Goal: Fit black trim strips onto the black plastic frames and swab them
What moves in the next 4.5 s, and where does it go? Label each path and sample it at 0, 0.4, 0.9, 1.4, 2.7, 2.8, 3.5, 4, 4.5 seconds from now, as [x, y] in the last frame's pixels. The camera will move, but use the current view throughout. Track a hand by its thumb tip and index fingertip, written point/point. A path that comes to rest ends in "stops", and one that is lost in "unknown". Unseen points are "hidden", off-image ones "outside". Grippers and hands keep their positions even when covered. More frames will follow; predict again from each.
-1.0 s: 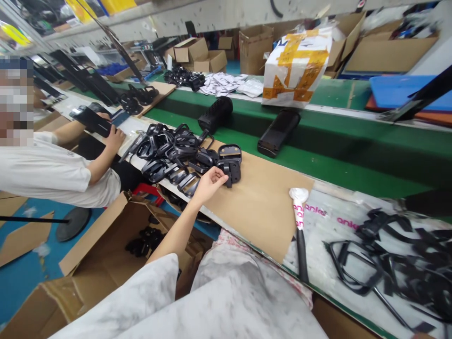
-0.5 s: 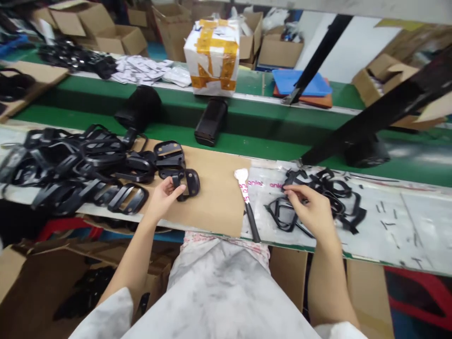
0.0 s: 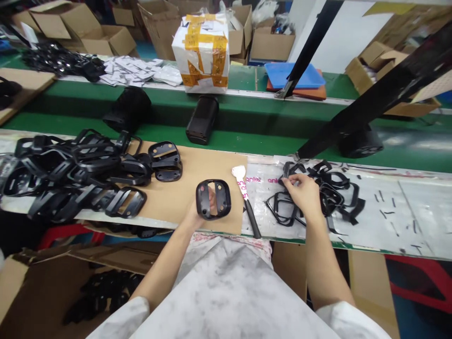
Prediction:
black plastic frame with handle: [213, 199] [216, 194] [224, 198] [222, 198] [224, 199] [226, 200] [225, 203] [228, 208] [235, 213]
black trim strip: [290, 182] [281, 188] [248, 199] [245, 198] [229, 194] [230, 196] [230, 203] hidden hidden
left hand: [209, 186]/[210, 200] [214, 182]/[214, 198] [215, 186]/[218, 202] [215, 187]/[217, 202] [218, 190]/[221, 197] [219, 190]/[224, 193] [216, 188]/[223, 197] [227, 198]/[223, 200] [227, 198]/[228, 206]
right hand: [283, 178]/[287, 182] [275, 192]/[278, 194] [239, 202]/[234, 204] [242, 200]/[235, 202] [232, 214]/[223, 212] [232, 216]/[222, 216] [234, 221]/[230, 223] [235, 221]/[230, 225] [229, 225]/[238, 190]

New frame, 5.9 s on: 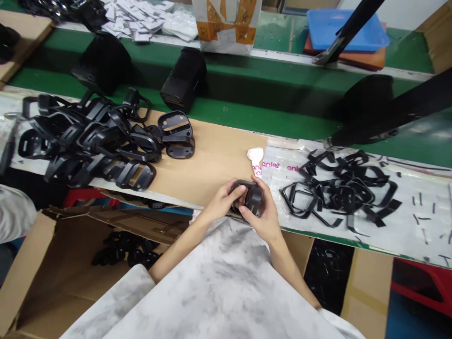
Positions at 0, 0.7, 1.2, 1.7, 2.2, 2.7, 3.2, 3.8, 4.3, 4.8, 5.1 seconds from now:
black plastic frame with handle: [248, 198] [246, 201] [249, 203] [249, 204] [248, 205] [250, 203] [254, 201] [257, 196] [242, 194] [226, 170] [227, 171]
hammer with white tape-wrapped head: [257, 169] [257, 169] [257, 169] [257, 169] [257, 169] [257, 169] [257, 169] [257, 169] [257, 169] [257, 169] [261, 180]
left hand: [245, 187]/[247, 189] [239, 184]/[238, 192] [240, 183]/[239, 195] [241, 182]/[240, 195] [240, 185]/[236, 196] [239, 182]/[237, 196] [242, 184]/[243, 198] [247, 202]/[234, 209] [236, 198]/[235, 203] [216, 165]/[215, 170] [218, 169]/[218, 163]
right hand: [239, 205]/[251, 177] [239, 208]/[251, 179] [242, 213]/[250, 182] [242, 213]/[250, 182] [242, 215]/[249, 181] [243, 214]/[250, 180] [250, 210]/[260, 173] [247, 208]/[265, 172] [234, 205]/[233, 177] [255, 192]/[254, 179] [257, 191]/[260, 175]

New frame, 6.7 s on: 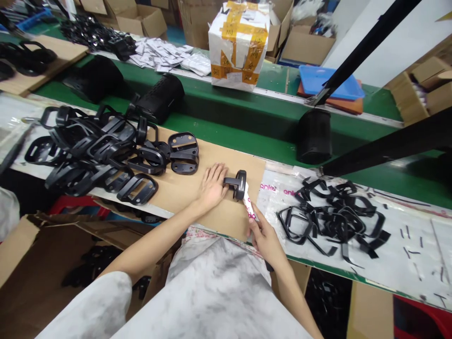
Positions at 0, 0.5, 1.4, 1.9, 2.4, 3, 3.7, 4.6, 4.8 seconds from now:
black plastic frame with handle: [238, 185] [239, 185] [238, 187] [235, 192] [232, 199] [256, 218] [247, 228] [236, 208] [235, 194]
hammer with white tape-wrapped head: [251, 215] [251, 219] [248, 220] [263, 208] [262, 193] stops
right hand: [249, 218]/[245, 209] [250, 225]/[255, 208] [247, 223]/[250, 208] [261, 216]/[261, 200] [260, 217]/[252, 217] [246, 215]/[247, 227] [252, 212]/[247, 207] [237, 210]/[233, 218] [252, 213]/[248, 209]

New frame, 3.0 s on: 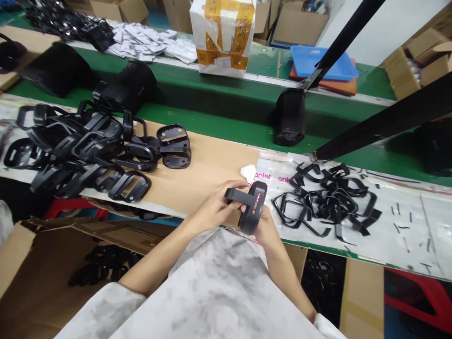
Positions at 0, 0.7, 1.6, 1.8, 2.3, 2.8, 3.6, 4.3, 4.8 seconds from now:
black plastic frame with handle: [249, 206] [241, 217] [231, 198] [230, 185] [228, 186] [230, 180] [232, 178] [234, 177] [219, 174]
hammer with white tape-wrapped head: [249, 175] [249, 175] [249, 175] [249, 175] [260, 193] [246, 215] [243, 208] [243, 210] [259, 195]
left hand: [241, 199]/[247, 187] [234, 194]/[235, 207] [226, 192]/[232, 184] [219, 182]/[225, 172] [219, 181]/[226, 165] [219, 177]/[225, 162] unknown
right hand: [240, 204]/[242, 216] [245, 201]/[241, 196] [232, 200]/[228, 208] [247, 202]/[244, 198] [257, 204]/[256, 189] [243, 218]/[240, 208] [242, 212]/[244, 198] [239, 214]/[243, 200] [258, 204]/[257, 189]

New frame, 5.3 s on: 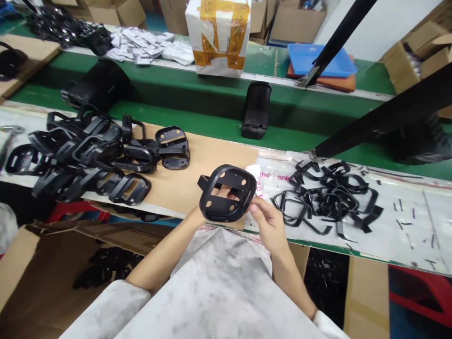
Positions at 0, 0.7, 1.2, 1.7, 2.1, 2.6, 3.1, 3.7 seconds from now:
black plastic frame with handle: [227, 193] [245, 222] [244, 215] [249, 220] [252, 228] [256, 232] [256, 220] [255, 210]
left hand: [236, 192]/[236, 189] [245, 199]/[241, 191] [224, 194]/[231, 207] [232, 204]/[230, 217] [236, 213]/[242, 221] [241, 204]/[236, 232] [237, 196]/[248, 214] [234, 206]/[239, 210]
right hand: [251, 204]/[240, 204] [251, 204]/[246, 196] [256, 203]/[251, 191] [250, 201]/[248, 192] [248, 203]/[245, 198] [246, 205]/[246, 198] [251, 196]/[251, 191] [255, 190]/[257, 185]

